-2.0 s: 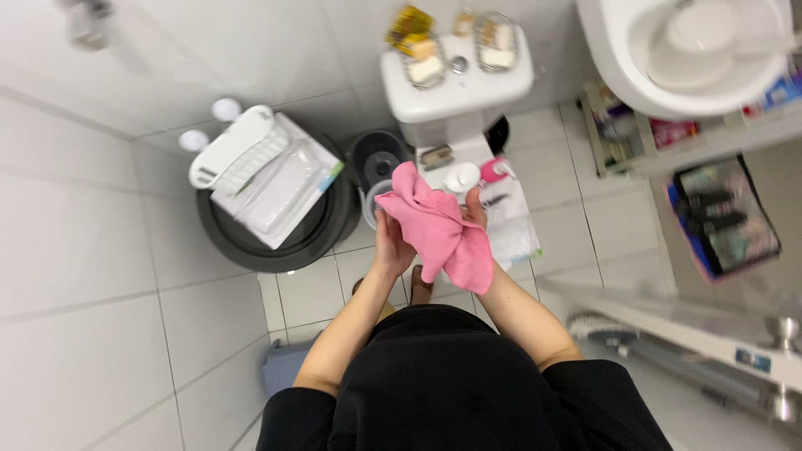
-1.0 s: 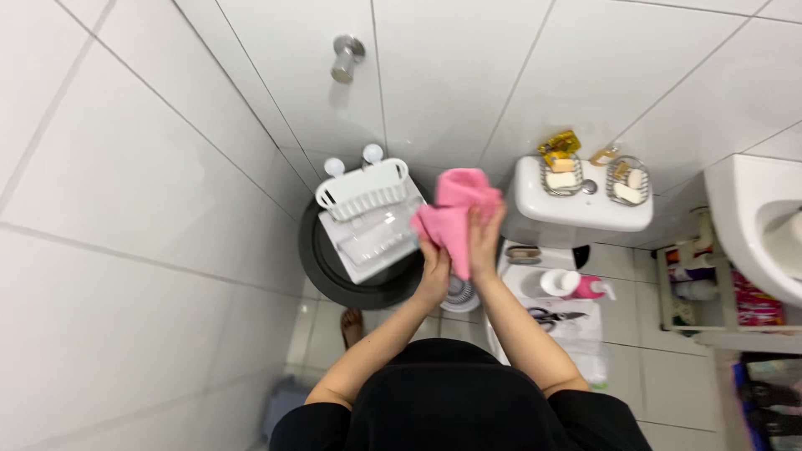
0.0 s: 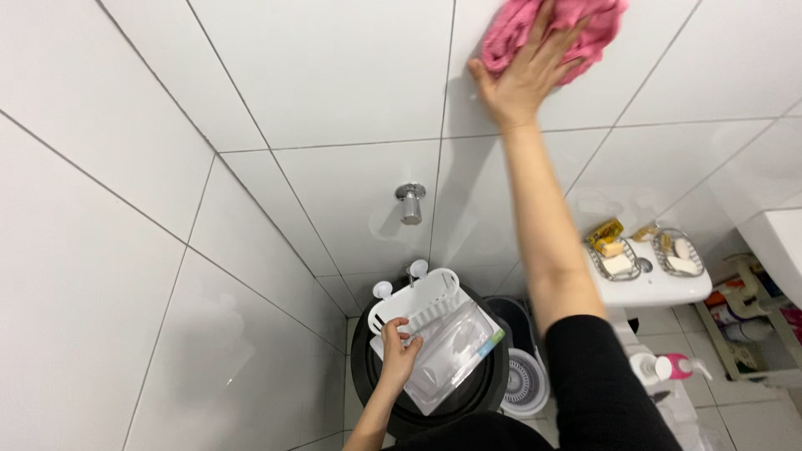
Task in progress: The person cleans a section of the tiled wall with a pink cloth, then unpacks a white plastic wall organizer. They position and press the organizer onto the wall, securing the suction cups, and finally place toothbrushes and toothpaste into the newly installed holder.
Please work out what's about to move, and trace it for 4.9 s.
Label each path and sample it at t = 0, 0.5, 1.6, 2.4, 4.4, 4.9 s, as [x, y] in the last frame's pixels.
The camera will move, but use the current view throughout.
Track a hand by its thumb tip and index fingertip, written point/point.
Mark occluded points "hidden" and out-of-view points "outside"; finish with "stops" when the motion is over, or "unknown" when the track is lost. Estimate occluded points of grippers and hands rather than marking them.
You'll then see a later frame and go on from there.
pink cloth: [551, 31] [526, 71] [466, 79] [453, 7] [403, 12] [463, 109]
left hand: [420, 337]/[407, 320] [410, 344]/[398, 331] [424, 356]/[419, 346] [414, 362]/[410, 354] [410, 362]/[406, 357] [423, 371]/[420, 365]
right hand: [476, 62]/[548, 17] [478, 106]/[497, 74] [443, 73]/[466, 35] [442, 40]/[438, 25] [321, 10]/[340, 14] unknown

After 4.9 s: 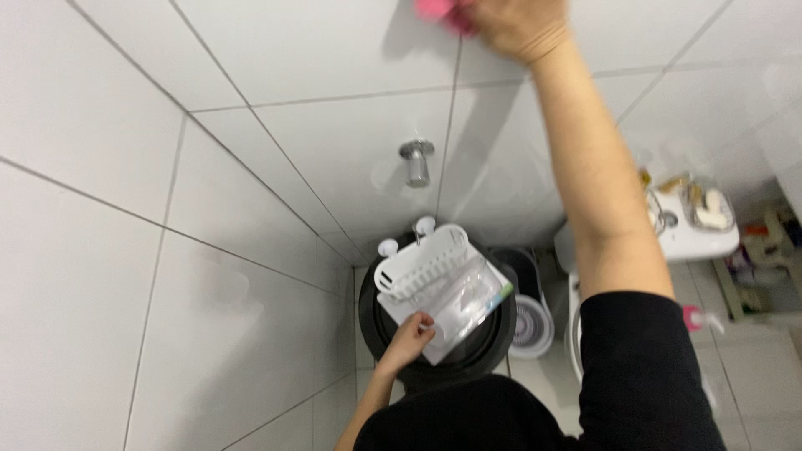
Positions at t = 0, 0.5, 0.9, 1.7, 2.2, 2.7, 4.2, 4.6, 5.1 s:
pink cloth: [505, 45] [544, 142] [584, 404] [643, 344] [638, 336] stops
white plastic organizer with suction cups: [422, 263] [422, 263] [422, 263] [422, 263] [422, 263] [422, 263] [422, 263] [436, 253] [439, 257]
left hand: [433, 330]/[430, 323] [439, 356]/[437, 348] [480, 360]/[477, 352] [563, 376]/[558, 366] [567, 375]/[560, 365] [566, 375]/[557, 365] [449, 332]/[435, 318] [420, 304]/[410, 286] [418, 292]/[416, 290]

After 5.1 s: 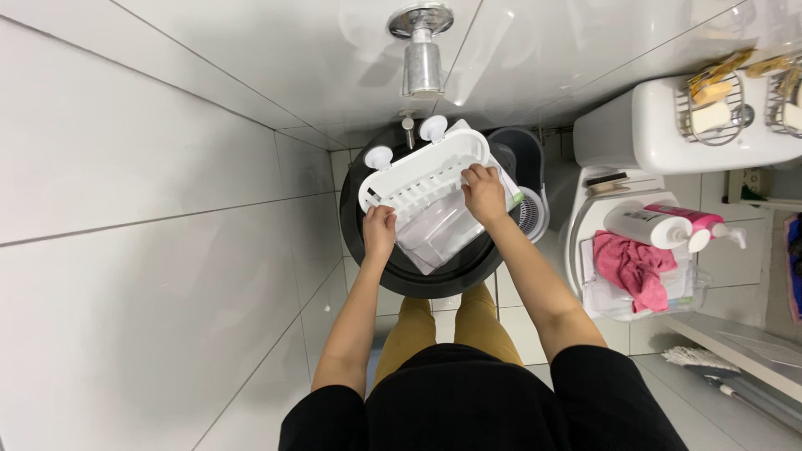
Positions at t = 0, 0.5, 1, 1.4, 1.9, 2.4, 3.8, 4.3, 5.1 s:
white plastic organizer with suction cups: [424, 177] [459, 179] [558, 187] [609, 192] [554, 308] [550, 337] [567, 269] [531, 222] outside
left hand: [394, 215]/[392, 212] [398, 234]/[396, 231] [451, 223]/[458, 218] [453, 274]/[472, 269] [370, 281]/[379, 274] [395, 296]/[403, 291] [459, 317]/[479, 304] [438, 273]/[397, 262] unknown
right hand: [465, 188]/[462, 173] [503, 219]/[513, 203] [593, 224]/[587, 181] [598, 244]/[621, 207] [522, 323]/[518, 300] [519, 339]/[522, 321] [555, 267]/[575, 234] [601, 211]/[564, 166] unknown

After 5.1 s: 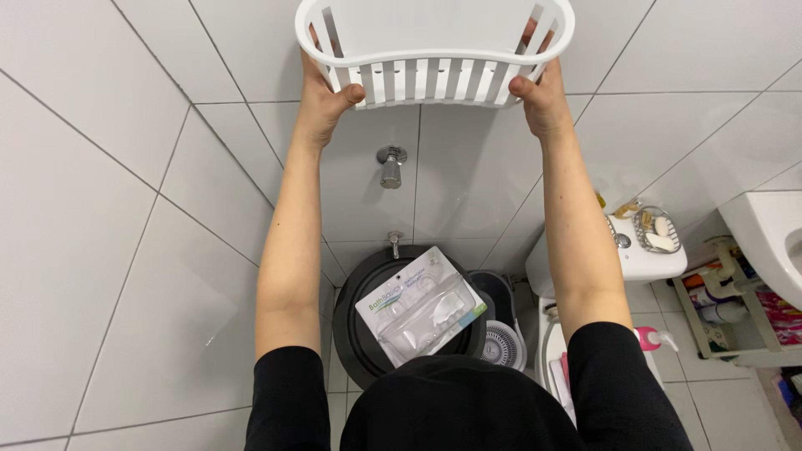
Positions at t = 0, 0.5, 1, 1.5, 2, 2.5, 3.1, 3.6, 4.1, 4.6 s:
white plastic organizer with suction cups: [434, 48] [422, 47] [412, 49] [422, 48] [423, 46] [423, 44] [423, 46] [424, 45] [424, 44] [420, 54]
left hand: [363, 94]/[319, 24] [356, 87]/[312, 25] [346, 88]/[305, 32] [358, 86]/[306, 25] [360, 85]/[304, 25] [360, 84]/[307, 25] [361, 84]/[312, 28] [361, 82]/[319, 26] [362, 83]/[302, 24] [353, 91]/[284, 36]
right hand: [509, 86]/[525, 23] [498, 89]/[528, 20] [483, 92]/[510, 30] [495, 84]/[525, 21] [497, 80]/[525, 19] [498, 78]/[526, 17] [499, 76]/[528, 15] [499, 70]/[515, 27] [499, 70]/[515, 29] [500, 71]/[511, 34]

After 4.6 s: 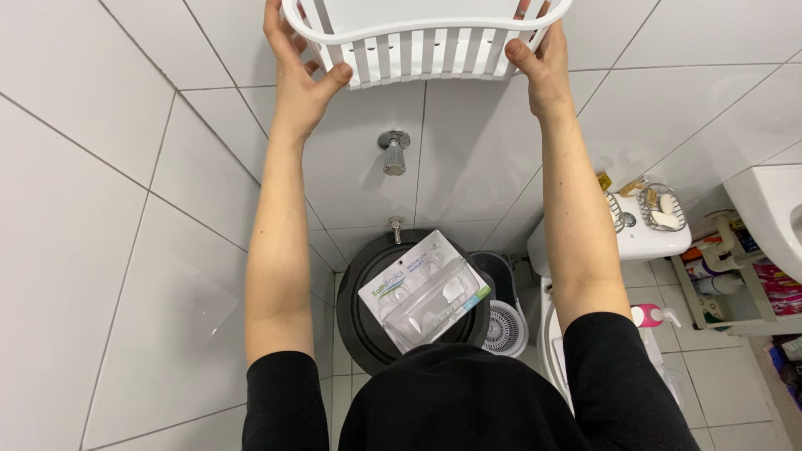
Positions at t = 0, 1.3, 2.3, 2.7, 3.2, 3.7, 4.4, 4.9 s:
white plastic organizer with suction cups: [424, 30] [419, 67] [473, 217] [484, 235] [491, 208] [489, 202] [492, 197] [492, 196]
left hand: [351, 71]/[274, 8] [340, 69]/[300, 28] [434, 245]/[406, 211] [437, 245]/[421, 230] [454, 230]/[432, 212] [451, 225]/[432, 209] [454, 219]/[432, 201] [456, 216]/[434, 199]
right hand: [511, 48]/[521, 7] [511, 58]/[517, 57] [517, 245]/[525, 218] [522, 258]/[533, 232] [524, 228]/[536, 206] [520, 220]/[532, 197] [524, 218]/[537, 194] [526, 218]/[539, 193]

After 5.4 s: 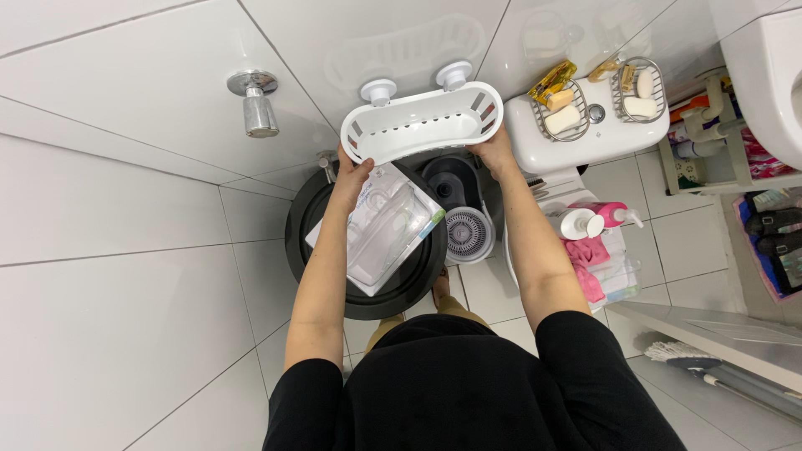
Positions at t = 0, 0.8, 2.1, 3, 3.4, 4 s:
white plastic organizer with suction cups: [421, 123] [418, 164] [422, 154] [421, 152] [418, 153] [359, 161]
left hand: [373, 160]/[348, 136] [368, 185]/[352, 170] [370, 180]/[352, 163] [370, 180]/[353, 163] [366, 180]/[351, 165] [313, 197]/[300, 176]
right hand: [465, 146]/[483, 109] [462, 186]/[478, 151] [465, 176]/[481, 140] [465, 174]/[482, 139] [463, 174]/[480, 138] [410, 179]/[426, 139]

